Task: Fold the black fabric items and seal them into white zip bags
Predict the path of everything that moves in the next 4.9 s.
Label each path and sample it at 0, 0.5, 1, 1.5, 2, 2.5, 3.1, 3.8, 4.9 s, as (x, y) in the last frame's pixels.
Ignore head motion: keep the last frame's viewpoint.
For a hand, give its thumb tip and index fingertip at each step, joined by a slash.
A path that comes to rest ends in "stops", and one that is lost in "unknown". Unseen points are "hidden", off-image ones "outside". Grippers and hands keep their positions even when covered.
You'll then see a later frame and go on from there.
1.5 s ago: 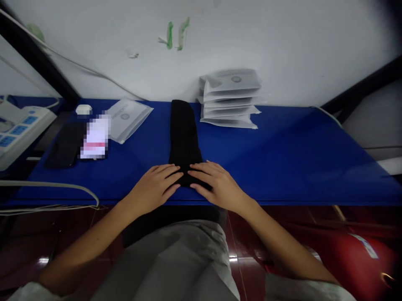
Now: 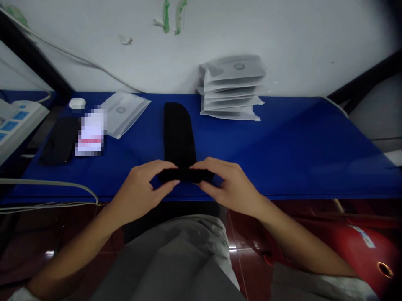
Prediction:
black fabric item: (180, 146) (179, 138) (179, 135) (179, 132) (181, 150) (182, 154) (180, 147) (180, 147) (178, 142)
left hand: (176, 179)/(179, 169) (169, 142)/(165, 128) (171, 166)/(179, 149) (170, 157)/(177, 154) (181, 175)/(182, 168) (176, 168)/(175, 166) (179, 182)/(180, 160) (170, 177)/(178, 165) (168, 134)/(174, 130)
right hand: (199, 180)/(189, 171) (192, 145)/(191, 133) (189, 169)/(183, 149) (194, 161)/(186, 155) (187, 186)/(187, 172) (196, 167)/(191, 165) (188, 179)/(184, 157) (195, 177)/(186, 170) (177, 157)/(176, 142)

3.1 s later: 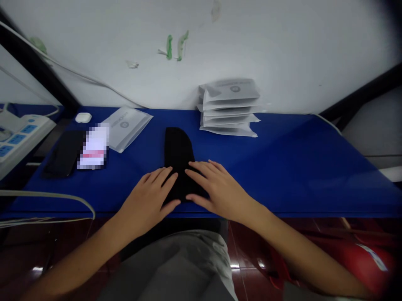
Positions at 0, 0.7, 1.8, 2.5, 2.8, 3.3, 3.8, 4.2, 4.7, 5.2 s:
black fabric item: (180, 163) (180, 162) (178, 158) (184, 153) (183, 153) (182, 153) (183, 154) (183, 154) (187, 158) (191, 165)
white zip bag: (126, 127) (126, 127) (126, 127) (126, 127) (126, 127) (126, 126) (123, 126) (140, 130) (154, 135) (166, 142)
left hand: (179, 198)/(179, 175) (169, 192)/(178, 180) (168, 150)/(174, 145) (155, 151)/(159, 146) (152, 147)/(155, 138) (143, 135)/(141, 133) (131, 134)/(133, 136) (145, 140)/(148, 139) (154, 146)/(155, 145) (164, 155)/(166, 156)
right hand: (187, 195)/(183, 172) (194, 192)/(186, 185) (177, 173)/(176, 157) (176, 156)/(181, 140) (177, 156)/(180, 141) (178, 156)/(180, 141) (178, 157)/(180, 142) (178, 158)/(181, 142) (183, 164)/(184, 147) (186, 171)/(188, 152)

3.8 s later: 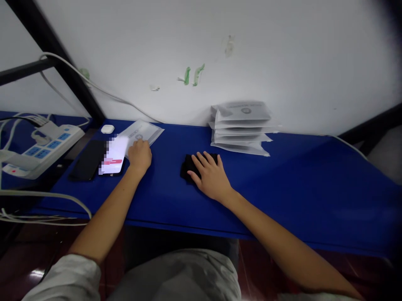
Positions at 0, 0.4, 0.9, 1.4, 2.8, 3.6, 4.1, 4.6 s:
black fabric item: (193, 168) (194, 168) (198, 173) (201, 180) (203, 182) (197, 192) (191, 202) (187, 214)
white zip bag: (141, 138) (156, 143) (168, 149) (179, 157) (179, 158) (179, 159) stops
left hand: (147, 146)/(148, 148) (159, 152)/(161, 152) (167, 159)/(168, 158) (177, 168)/(177, 169) (169, 171)/(173, 163) (172, 171)/(174, 168) (169, 173)/(169, 175) (172, 174)/(170, 175)
right hand: (189, 171)/(192, 156) (189, 172)/(192, 157) (193, 178)/(195, 162) (197, 186)/(199, 167) (205, 184)/(206, 171) (196, 208)/(193, 185) (188, 239)/(187, 196) (207, 229)/(183, 215)

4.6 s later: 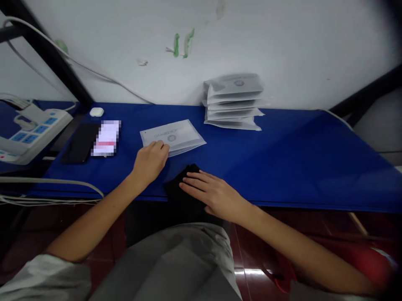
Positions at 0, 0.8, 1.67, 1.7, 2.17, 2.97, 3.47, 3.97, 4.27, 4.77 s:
black fabric item: (182, 186) (185, 166) (183, 159) (183, 159) (181, 163) (175, 157) (177, 156) hidden hidden hidden
white zip bag: (172, 138) (175, 136) (168, 134) (168, 133) (167, 130) (167, 134) (170, 138) (173, 139) (182, 144) (180, 146)
left hand: (166, 150)/(165, 153) (170, 149)/(168, 152) (171, 149)/(170, 152) (172, 149)/(171, 152) (174, 148)/(177, 147) (164, 153)/(167, 147) (173, 151)/(176, 149) (164, 155)/(169, 154) (161, 158)/(164, 155) (162, 173)/(162, 161)
right hand: (201, 198)/(178, 186) (191, 175)/(181, 173) (187, 161)/(177, 156) (186, 161)/(176, 157) (181, 156)/(173, 151) (180, 147)/(170, 139) (176, 143)/(165, 141) (171, 149)/(164, 143) (178, 171)/(170, 159) (197, 174)/(196, 157)

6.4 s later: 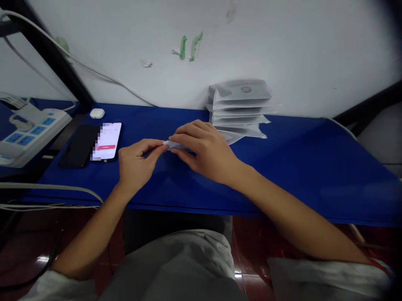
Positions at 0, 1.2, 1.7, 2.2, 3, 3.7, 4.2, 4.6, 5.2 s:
white zip bag: (176, 145) (183, 143) (183, 141) (182, 141) (179, 145) (180, 126) (182, 116) (182, 112) (183, 110)
left hand: (165, 145)/(165, 143) (161, 144)/(165, 145) (155, 147)/(160, 149) (144, 150)/(150, 152) (173, 164)/(173, 143) (175, 141)/(172, 126) (177, 128)/(175, 115) (178, 125)/(176, 112) (181, 122)/(177, 110)
right hand: (175, 148)/(170, 144) (193, 140)/(190, 143) (206, 148)/(204, 149) (219, 151)/(216, 151) (192, 164)/(187, 147) (189, 142)/(186, 129) (189, 130)/(187, 117) (189, 127)/(188, 114) (191, 132)/(189, 118)

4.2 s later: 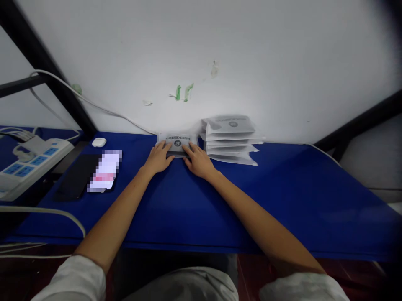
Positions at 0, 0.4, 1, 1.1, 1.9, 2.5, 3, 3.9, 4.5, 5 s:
white zip bag: (229, 125) (229, 125) (229, 125) (229, 125) (230, 124) (233, 123) (178, 180) (173, 182) (167, 179) (167, 180)
left hand: (173, 156)/(172, 143) (174, 152)/(172, 141) (177, 150)/(174, 139) (180, 150)/(178, 138) (222, 141)/(221, 138) (218, 131)/(222, 135) (157, 184)/(163, 182) (168, 198)/(175, 196) (179, 197)/(182, 194) (194, 199)/(195, 199)
right hand: (185, 158)/(182, 146) (185, 155)/(184, 143) (187, 160)/(185, 147) (190, 163)/(187, 150) (255, 142)/(247, 139) (257, 134)/(249, 140) (197, 194)/(192, 192) (204, 206)/(200, 201) (203, 198)/(198, 200) (202, 199)/(197, 200)

